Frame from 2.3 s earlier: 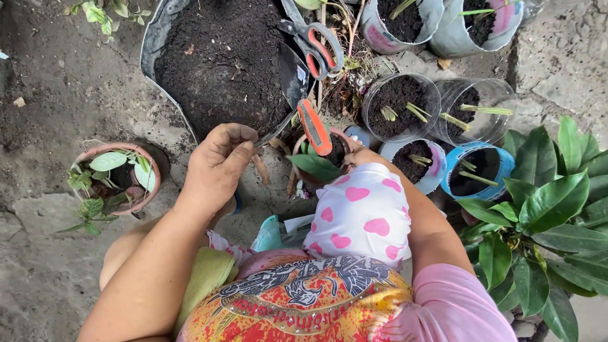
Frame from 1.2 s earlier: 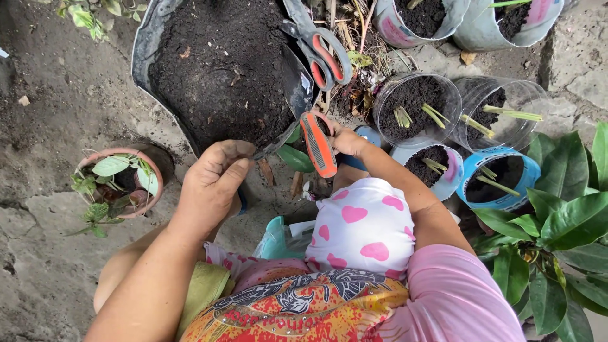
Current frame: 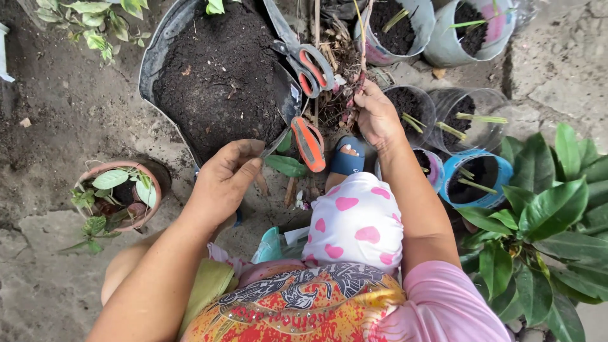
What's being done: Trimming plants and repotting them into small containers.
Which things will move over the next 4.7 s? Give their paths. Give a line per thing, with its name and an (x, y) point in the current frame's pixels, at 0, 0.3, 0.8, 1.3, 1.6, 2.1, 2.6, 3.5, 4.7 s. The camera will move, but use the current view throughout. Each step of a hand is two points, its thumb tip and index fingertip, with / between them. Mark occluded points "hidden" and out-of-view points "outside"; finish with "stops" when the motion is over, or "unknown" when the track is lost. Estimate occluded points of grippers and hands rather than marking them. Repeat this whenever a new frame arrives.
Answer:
red-stemmed plant cutting with roots: (364, 59) (363, 75) (308, 118) (269, 143) (236, 133) (147, 151) (87, 184) (76, 221) (170, 182)
left hand: (258, 163)/(262, 149) (244, 165)/(252, 153) (226, 170)/(234, 155) (220, 171)/(227, 156) (182, 179)/(183, 162) (175, 131)/(144, 95) (135, 125)/(149, 131) (4, 174)/(32, 164) (163, 121)/(170, 112)
right hand: (355, 94)/(351, 78) (363, 112)/(356, 88) (310, 184)/(307, 138) (301, 202)/(286, 155) (276, 193)/(268, 156) (265, 196)/(244, 181) (263, 209)/(230, 192) (285, 166)/(270, 143) (275, 204)/(266, 185)

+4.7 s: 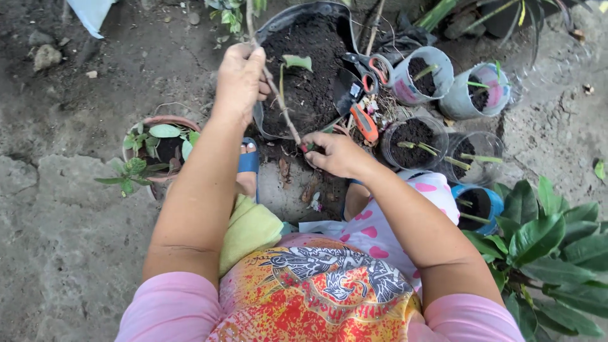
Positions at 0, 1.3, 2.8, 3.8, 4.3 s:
red-stemmed plant cutting with roots: (269, 78) (240, 88) (241, 71) (227, 57) (228, 59)
gray and orange scissors: (367, 68) (367, 68) (367, 68) (352, 58) (364, 50)
left hand: (260, 49)/(259, 51) (197, 37)/(210, 32) (181, 27)/(191, 27) (185, 26)/(190, 26) (188, 28)/(191, 37)
right hand: (307, 156)/(303, 140) (368, 82)/(361, 67) (375, 100)/(364, 89) (363, 70)/(368, 63) (392, 68)/(392, 49)

